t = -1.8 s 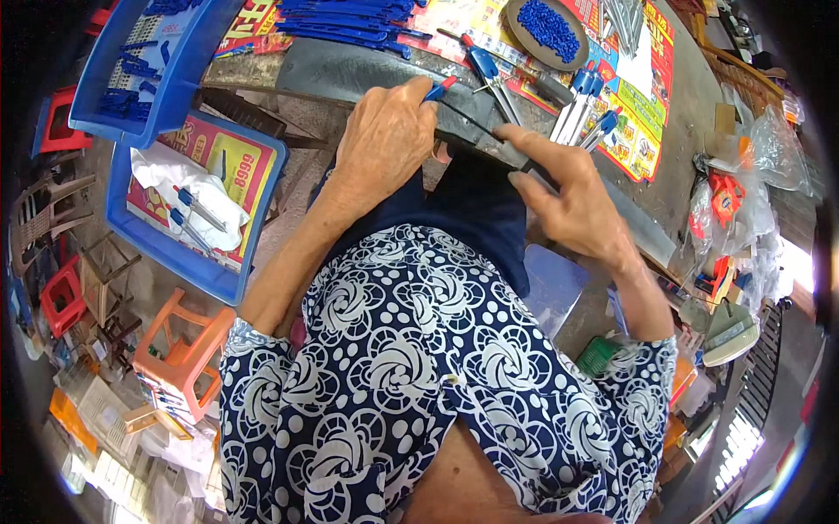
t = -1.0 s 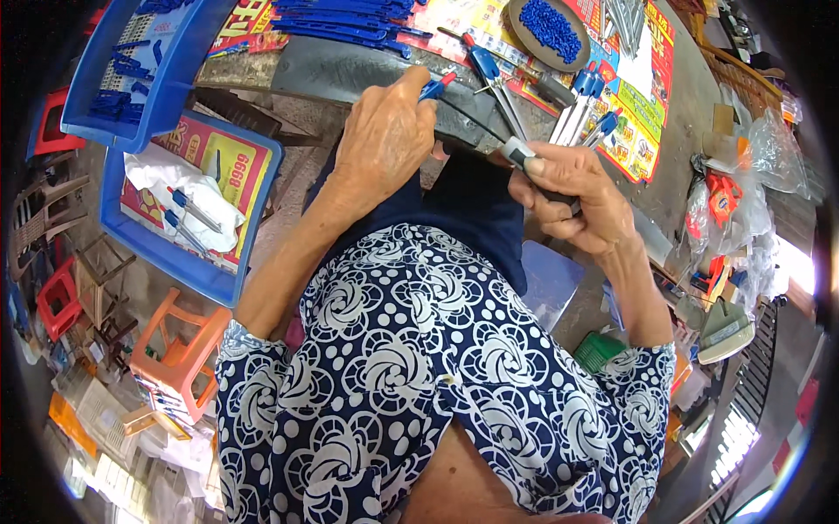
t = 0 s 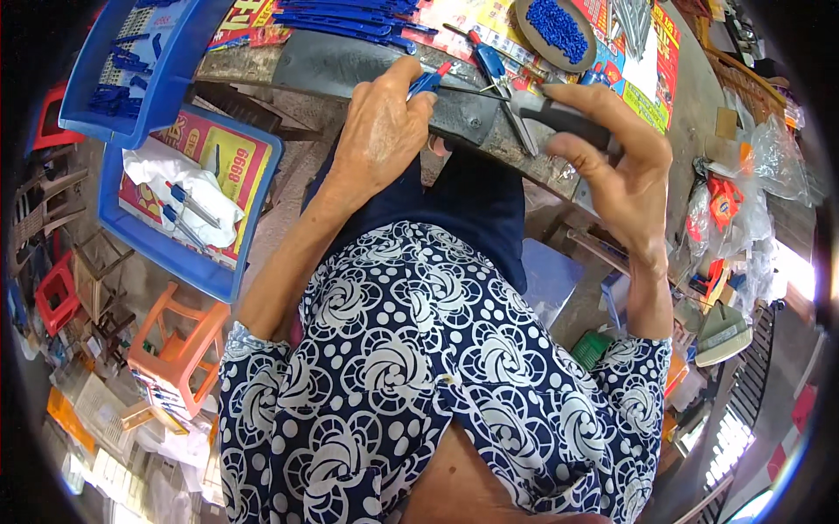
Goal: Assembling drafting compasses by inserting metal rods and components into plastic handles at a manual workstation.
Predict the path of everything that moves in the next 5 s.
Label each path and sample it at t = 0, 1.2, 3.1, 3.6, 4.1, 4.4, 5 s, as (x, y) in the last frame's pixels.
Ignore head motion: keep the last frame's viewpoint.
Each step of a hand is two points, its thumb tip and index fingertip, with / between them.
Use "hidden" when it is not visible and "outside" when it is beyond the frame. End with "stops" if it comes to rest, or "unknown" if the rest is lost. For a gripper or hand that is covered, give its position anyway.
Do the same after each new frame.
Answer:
black-handled screwdriver with grey collar: (527, 106) hidden hidden (497, 80) hidden hidden hidden
blue compass cap with red tip: (429, 81) (423, 80) (419, 82) (415, 80) stops
right hand: (557, 138)/(549, 106) (542, 152)/(507, 114) (513, 105)/(526, 66) (503, 135)/(482, 108) (498, 131)/(492, 88) (506, 121)/(494, 77) (491, 115)/(475, 60)

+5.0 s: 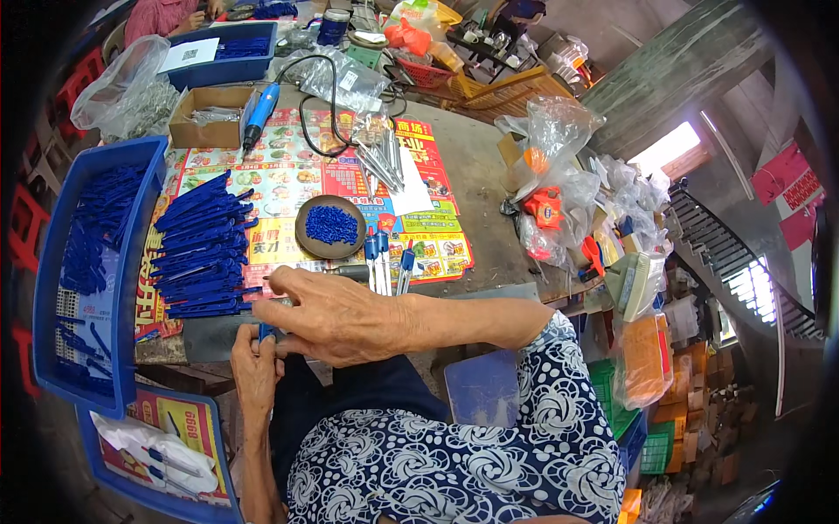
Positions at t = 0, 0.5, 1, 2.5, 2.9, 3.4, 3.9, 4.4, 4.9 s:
metal drafting compass body: (262, 342) (262, 339) (260, 349) (266, 344) (271, 348) (285, 343) (293, 339) stops
blue compass cap with red tip: (265, 330) (265, 329) (262, 338) (269, 326) (275, 329) (285, 326) (289, 321) stops
left hand: (271, 336)/(270, 336) (272, 333)/(271, 334) (268, 343)/(270, 343) (274, 335)/(273, 334) (279, 342)/(275, 335) (290, 344)/(282, 327) (296, 341)/(285, 322) stops
right hand: (300, 338)/(270, 322) (294, 334)/(257, 318) (289, 348)/(250, 326) (367, 314)/(327, 302) (305, 337)/(300, 326) (299, 328)/(296, 320) (301, 325)/(301, 320) (296, 323)/(302, 321) (303, 324)/(305, 327)

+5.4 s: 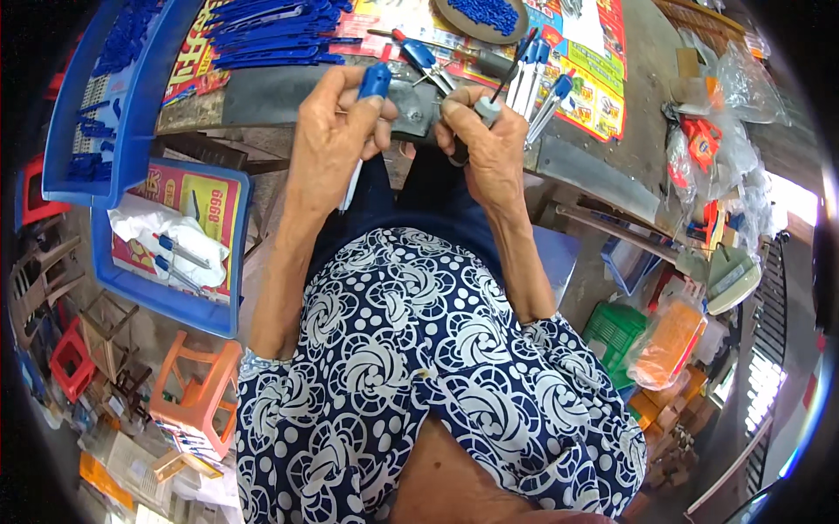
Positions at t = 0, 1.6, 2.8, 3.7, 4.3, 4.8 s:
black-handled screwdriver with grey collar: (486, 111) (544, 130) (615, 157) (545, 137) (617, 154) (612, 154)
metal drafting compass body: (359, 152) (387, 169) (401, 170) (402, 115) (386, 104) (384, 101)
blue compass cap with red tip: (375, 83) (418, 109) (578, 153) (576, 149) stops
silver metal compass leg: (354, 170) (389, 175) (408, 172) (408, 116) (393, 103) (390, 100)
left hand: (378, 96)/(382, 81) (414, 126)/(422, 110) (412, 126)/(424, 125) (401, 70)/(425, 63) (376, 55)/(397, 50) (375, 55)/(397, 43)
right hand: (450, 104)/(448, 109) (514, 118)/(501, 111) (593, 137)/(592, 140) (521, 130)/(516, 119) (611, 159)/(632, 141) (608, 159)/(622, 139)

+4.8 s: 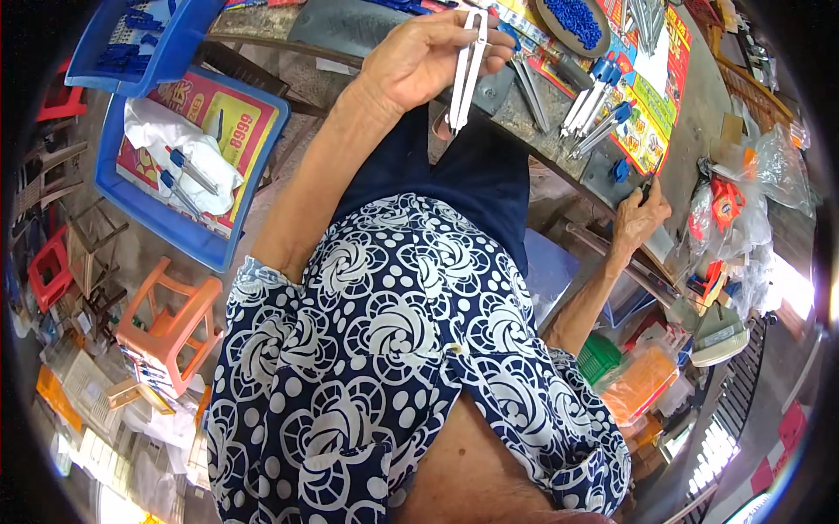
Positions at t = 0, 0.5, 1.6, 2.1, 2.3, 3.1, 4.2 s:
metal drafting compass body: (467, 71) (482, 95) (511, 108) (509, 109) (503, 112) (505, 123) (509, 127)
silver metal compass leg: (473, 72) (488, 99) (516, 112) (514, 113) (509, 113) (516, 127) (529, 93)
left hand: (474, 25)/(496, 22) (492, 73)/(520, 46) (529, 90)/(528, 78) (517, 99)/(515, 91) (509, 96)/(507, 88) (504, 106)/(502, 105) (520, 129)/(510, 114)
right hand: (640, 192)/(658, 178) (564, 104)/(555, 91) (539, 88)/(530, 85) (527, 92)/(518, 87) (524, 89)/(511, 87) (528, 105)/(519, 98) (556, 92)/(537, 82)

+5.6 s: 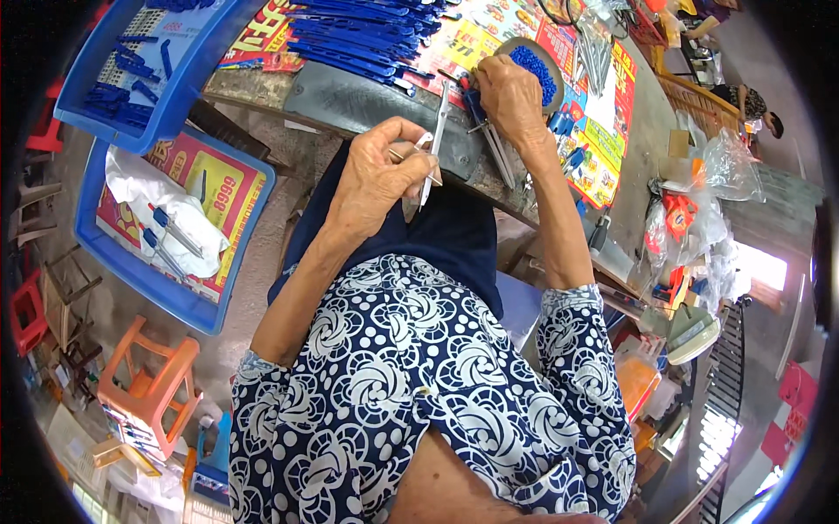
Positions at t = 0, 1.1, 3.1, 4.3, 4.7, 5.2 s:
metal drafting compass body: (434, 147) (434, 181) (454, 148) (441, 143) (426, 138) (437, 192)
silver metal compass leg: hidden hidden hidden outside outside (486, 168)
left hand: (433, 159)/(431, 147) (469, 151)/(467, 152) (465, 153)/(463, 152) (461, 146)/(459, 145) (451, 124)/(451, 127) (466, 146)/(474, 151)
right hand: (483, 70)/(486, 70) (544, 117)/(530, 121) outside outside outside (492, 177)/(480, 176)

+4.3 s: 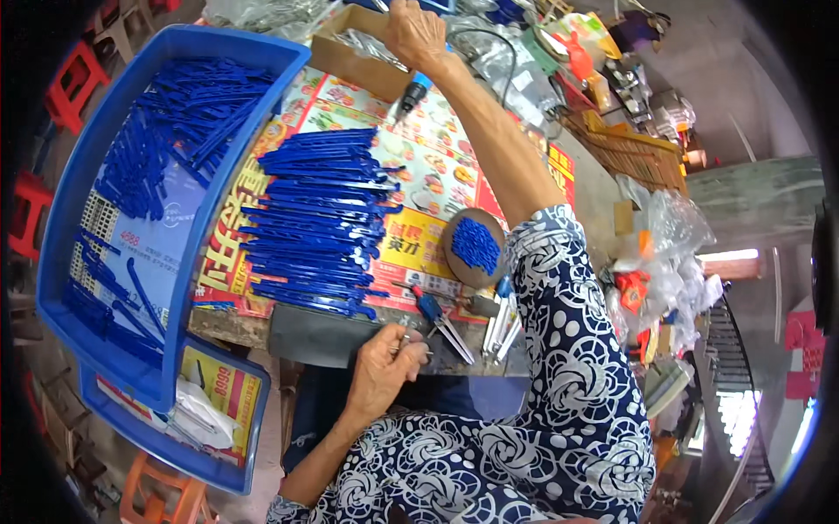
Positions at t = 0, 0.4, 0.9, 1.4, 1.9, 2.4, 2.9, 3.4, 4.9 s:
metal drafting compass body: (404, 346) (392, 355) (410, 397) (395, 394) (393, 393) (391, 396) (392, 397) (390, 396) (386, 405)
silver metal compass leg: (383, 7) (468, 165) (445, 371) (435, 372) (429, 361) (429, 363) (429, 362) (429, 360) (424, 367)
left hand: (421, 347)/(419, 343) (410, 340)/(410, 338) (426, 363)/(433, 357) (424, 349)/(427, 351) (423, 339)/(421, 344) (423, 343)/(420, 347) (423, 343)/(420, 347) (424, 340)/(422, 347) (418, 351)/(414, 359)
right hand: (391, 26)/(402, 20) (470, 186)/(468, 191) (451, 379)/(441, 375) (455, 370)/(430, 376) (450, 371)/(431, 369) (447, 382)/(428, 376) (451, 378)/(425, 376) (448, 382)/(424, 379) (447, 376)/(416, 392)

